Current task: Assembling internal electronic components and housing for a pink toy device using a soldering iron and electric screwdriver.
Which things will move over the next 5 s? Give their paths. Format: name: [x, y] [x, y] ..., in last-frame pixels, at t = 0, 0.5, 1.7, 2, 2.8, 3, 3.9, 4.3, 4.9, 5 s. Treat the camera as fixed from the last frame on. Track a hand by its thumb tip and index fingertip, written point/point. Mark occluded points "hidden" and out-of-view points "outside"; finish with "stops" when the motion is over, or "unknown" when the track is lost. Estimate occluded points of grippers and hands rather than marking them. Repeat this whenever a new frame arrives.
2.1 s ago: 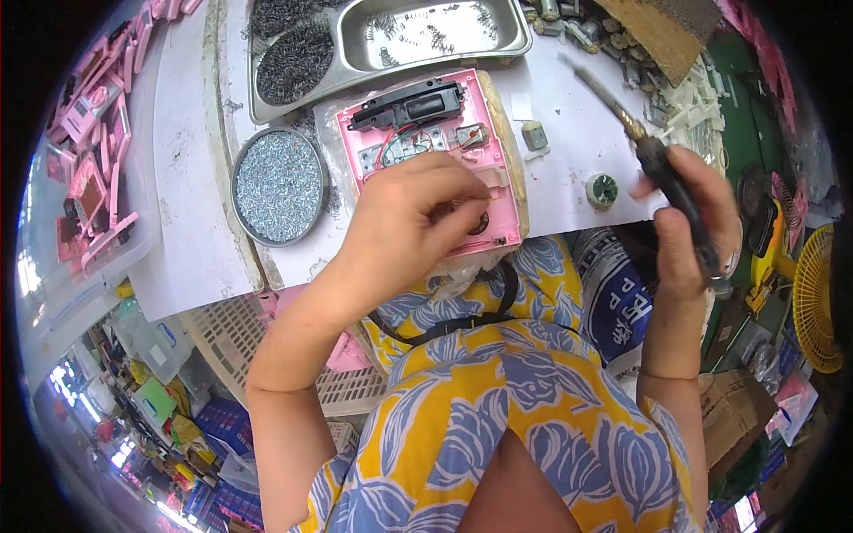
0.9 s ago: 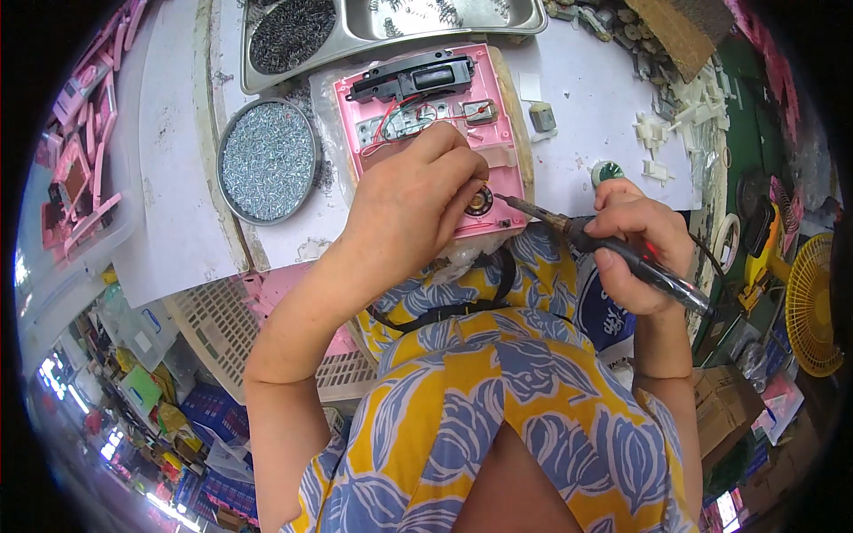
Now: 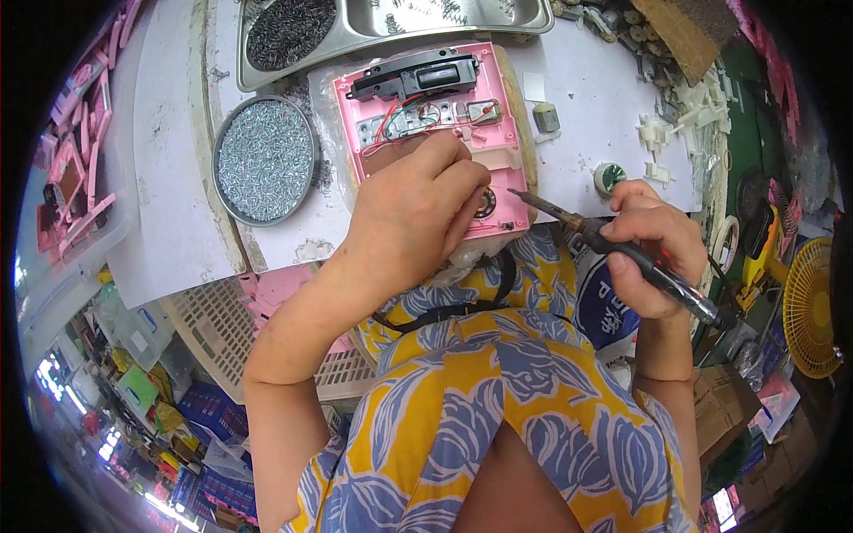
black soldering iron: [621, 251] [619, 249] [781, 352] [789, 265] [787, 224] stops
left hand: [472, 189]/[478, 179] [459, 206]/[483, 186] [443, 198]/[467, 182] [440, 199]/[464, 183] [461, 166]/[486, 139] [452, 133]/[470, 103] [436, 161]/[446, 113] [411, 234]/[456, 151] [431, 217]/[462, 97] [413, 176]/[386, 7]
right hand: [609, 262]/[612, 230] [603, 260]/[602, 226] [791, 316]/[792, 314] [788, 229]/[790, 232] [500, 223]/[505, 185] [537, 150]/[541, 129] [487, 149]/[493, 141] [759, 81]/[758, 70] unknown

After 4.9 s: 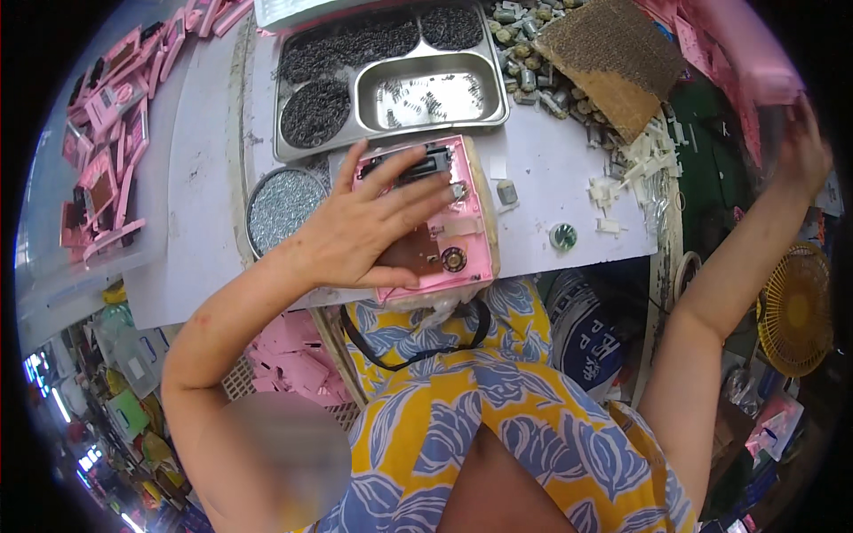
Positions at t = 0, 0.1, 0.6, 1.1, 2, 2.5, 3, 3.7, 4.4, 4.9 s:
pink back cover: [760, 60] [626, 88] [365, 118] [434, 211] [375, 149] [378, 160] [434, 205] [421, 213] [417, 212] [412, 209]
left hand: [418, 272]/[439, 182] [402, 240]/[385, 124] [305, 165]/[304, 124] [406, 244]/[364, 179] [321, 185]/[302, 159] [322, 190]/[291, 160] [399, 231]/[360, 174] [380, 246]/[359, 212] [410, 313]/[396, 308] [409, 307]/[402, 312]

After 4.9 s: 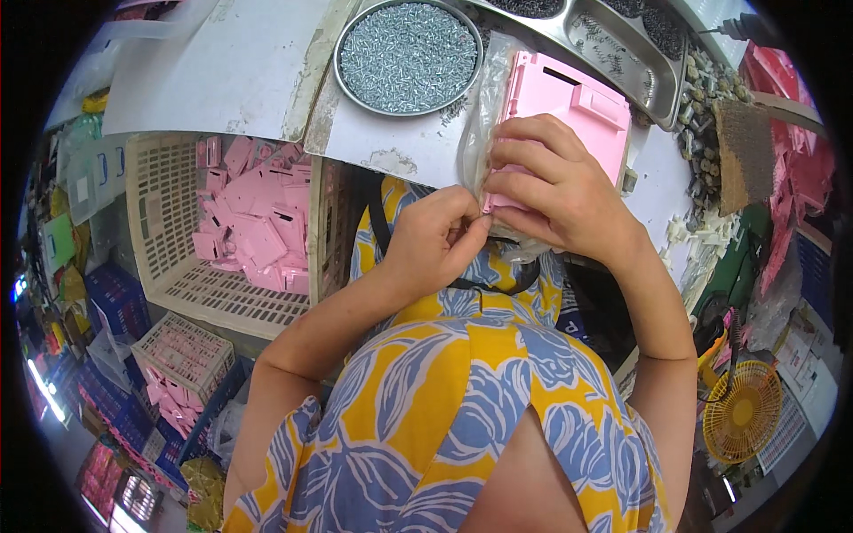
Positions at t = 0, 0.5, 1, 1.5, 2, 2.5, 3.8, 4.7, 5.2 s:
gray electric screwdriver: hidden hidden hidden [809, 209] [800, 195] [773, 294] [805, 307] [784, 224] [806, 218]
left hand: [484, 225]/[472, 226] [487, 233]/[477, 228] [431, 64]/[419, 62] [552, 166]/[558, 159] [543, 148]/[543, 117] [406, 22]/[382, 31] [588, 243]/[592, 233] [589, 195]/[589, 189] [583, 126]/[586, 109]

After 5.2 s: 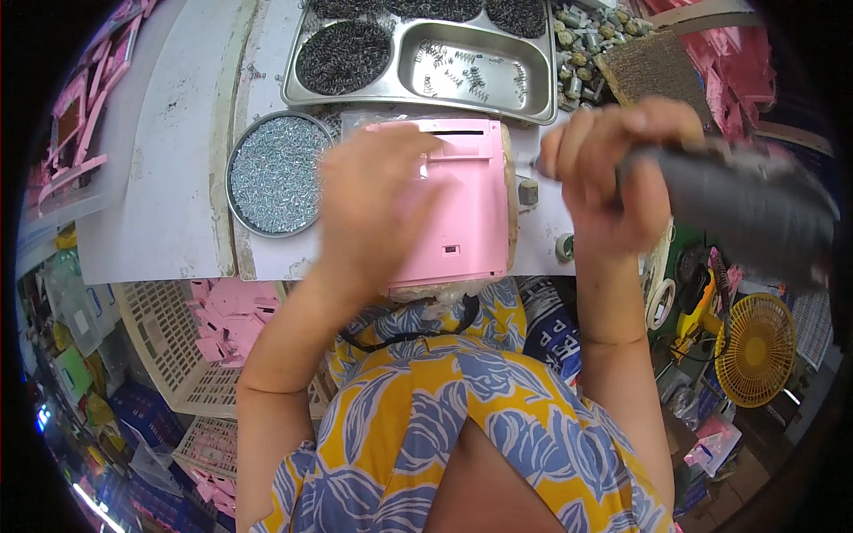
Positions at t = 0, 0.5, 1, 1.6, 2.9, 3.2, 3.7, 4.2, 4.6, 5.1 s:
pink toy housing with electronics: [438, 282] [438, 282] hidden hidden hidden hidden hidden hidden hidden [415, 211]
pink back cover: [446, 203] [446, 203] [446, 203] [446, 203] [446, 203] [446, 203] [446, 203] [446, 203] [446, 203] [448, 179]
gray electric screwdriver: [700, 193] [641, 74] [662, 201] [569, 41] [577, 124] [527, 124] [532, 114] [602, 165] [600, 255] [515, 319]
left hand: [439, 177]/[432, 162] [287, 162]/[271, 170] [419, 218]/[412, 211] [312, 188]/[300, 178] [335, 188]/[324, 176] [309, 171]/[305, 170] [309, 164]/[302, 169] [384, 224]/[373, 217] [382, 259]/[376, 238] [408, 170]/[401, 139]
right hand: [644, 184]/[633, 108] [530, 68]/[528, 49] [576, 233]/[502, 96] [393, 55]/[374, 28] [336, 179]/[359, 113] [319, 193]/[350, 158] [314, 190]/[337, 153] [344, 265]/[337, 145] [399, 357]/[398, 254] [369, 334]/[374, 312]

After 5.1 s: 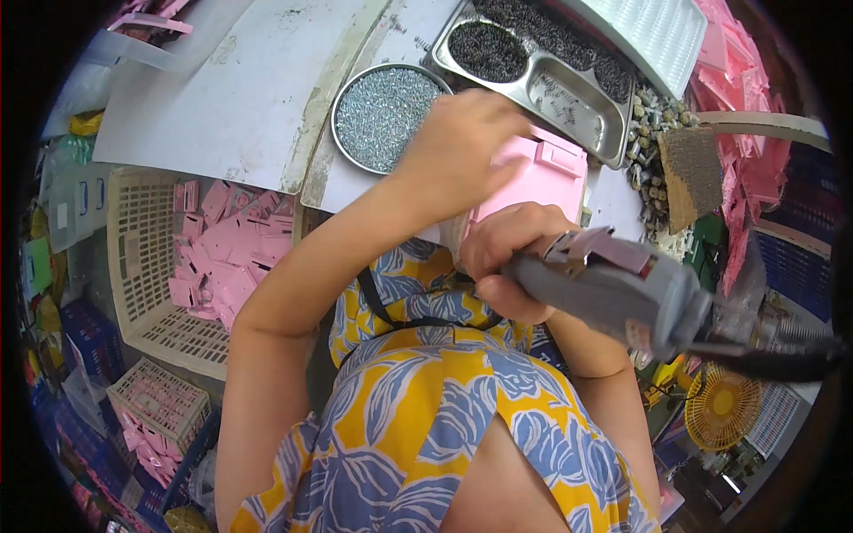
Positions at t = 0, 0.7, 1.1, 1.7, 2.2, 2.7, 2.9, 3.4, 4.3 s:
pink toy housing with electronics: [522, 193] [237, 275] hidden hidden hidden hidden hidden hidden hidden
pink back cover: [536, 184] [232, 271] hidden hidden hidden hidden hidden hidden hidden
gray electric screwdriver: [606, 286] [757, 266] [723, 190] [748, 75] stops
pink toy housing with electronics: hidden hidden hidden [510, 75] [536, 209] [525, 198] stops
left hand: [517, 162]/[521, 136] [245, 292]/[255, 289] outside/[150, 11] [465, 180]/[521, 156] [455, 269]/[451, 259] [453, 251]/[452, 238] [505, 273]/[513, 249] [480, 288]/[498, 275] [455, 265]/[463, 250]
right hand: [473, 277]/[497, 253] [753, 330]/[752, 258] [704, 196]/[692, 114] [618, 118]/[525, 93] [572, 190]/[582, 193] [548, 187]/[569, 186] [565, 262]/[576, 221] [511, 291]/[521, 261] [510, 166]/[520, 154]

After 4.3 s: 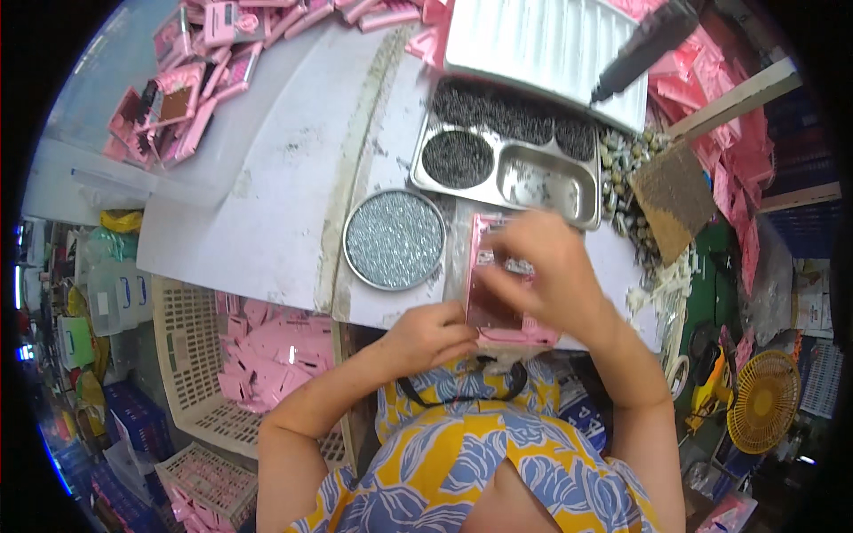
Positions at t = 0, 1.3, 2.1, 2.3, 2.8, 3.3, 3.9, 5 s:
white ribbed plastic tray: [549, 51] [549, 51] [549, 51] [549, 51] [549, 51] outside [224, 520] hidden
small round speaker: hidden [553, 310] [538, 319] [537, 316] [539, 319] [535, 322] hidden hidden
left hand: [470, 350]/[474, 336] [465, 347]/[472, 333] [459, 349]/[469, 333] [454, 351]/[466, 334] [434, 38]/[415, 49] outside [300, 530]/[293, 532] [291, 481]/[280, 490]
right hand: [486, 267]/[492, 255] [555, 311]/[557, 300] [536, 331]/[546, 321] [532, 331]/[542, 319] [532, 334]/[541, 319] [531, 326]/[537, 312] [538, 260]/[543, 257] [537, 278]/[536, 273]

